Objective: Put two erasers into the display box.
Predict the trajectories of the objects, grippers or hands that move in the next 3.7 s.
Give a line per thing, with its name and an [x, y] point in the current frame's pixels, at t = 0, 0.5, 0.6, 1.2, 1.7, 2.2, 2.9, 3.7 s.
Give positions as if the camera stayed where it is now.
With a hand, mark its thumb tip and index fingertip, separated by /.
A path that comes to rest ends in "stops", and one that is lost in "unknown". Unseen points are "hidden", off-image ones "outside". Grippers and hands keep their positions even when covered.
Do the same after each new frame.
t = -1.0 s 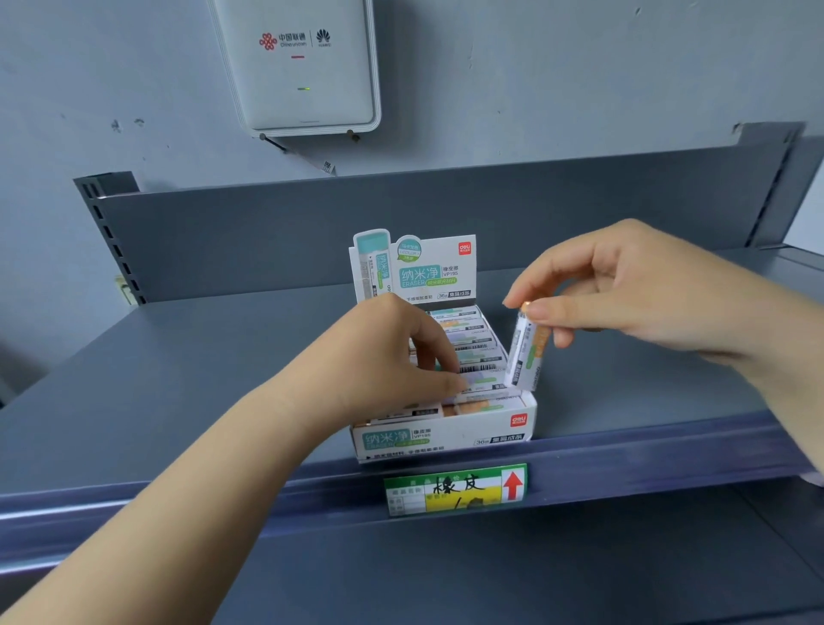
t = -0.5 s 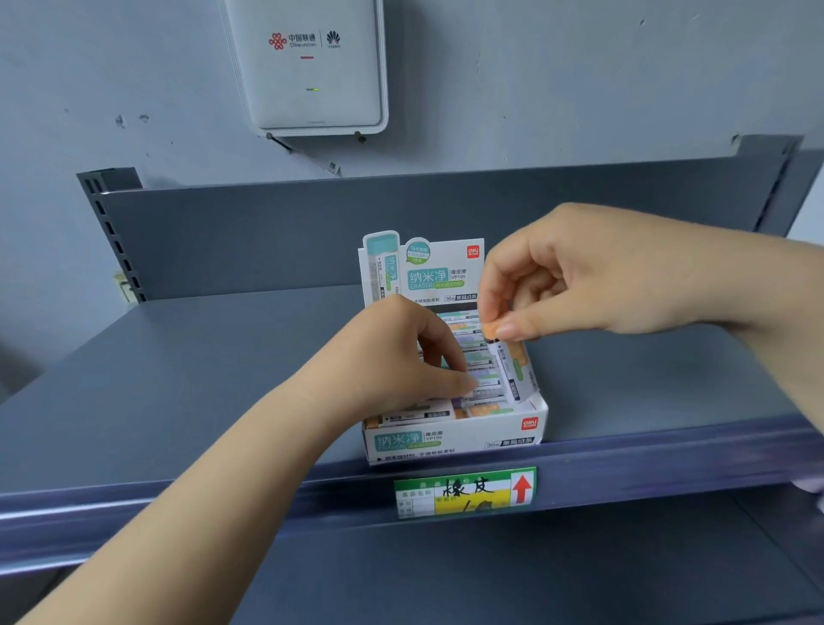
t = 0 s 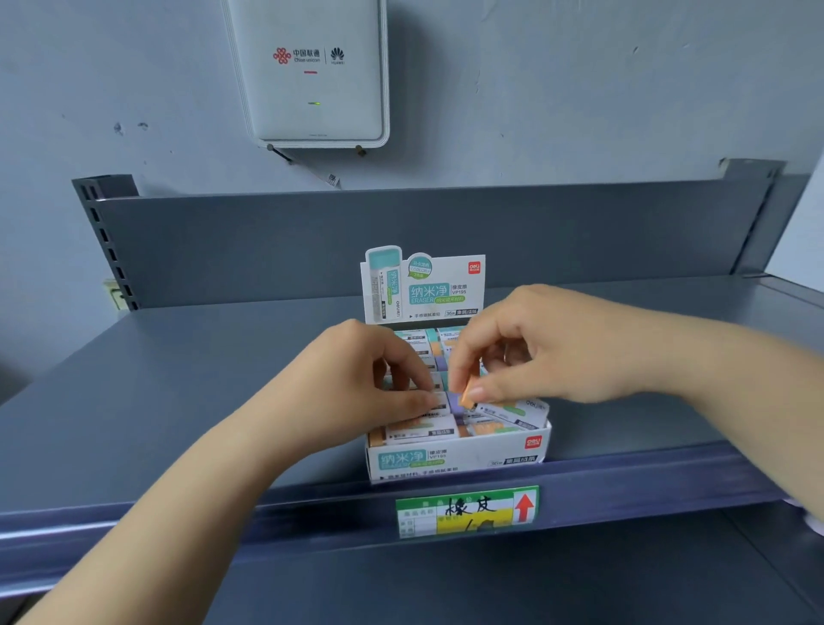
left hand: [441, 399]/[438, 400] [396, 405]/[403, 403] [390, 410]/[399, 404] [350, 365]/[356, 369] [379, 364]/[389, 354] [424, 428]/[425, 386] [397, 348]/[395, 348] [374, 345]/[376, 331]
right hand: [456, 401]/[449, 403] [484, 418]/[478, 416] [490, 420]/[484, 423] [499, 386]/[482, 377] [489, 370]/[469, 358] [484, 433]/[450, 409] [458, 340]/[444, 324] [468, 336]/[454, 322]

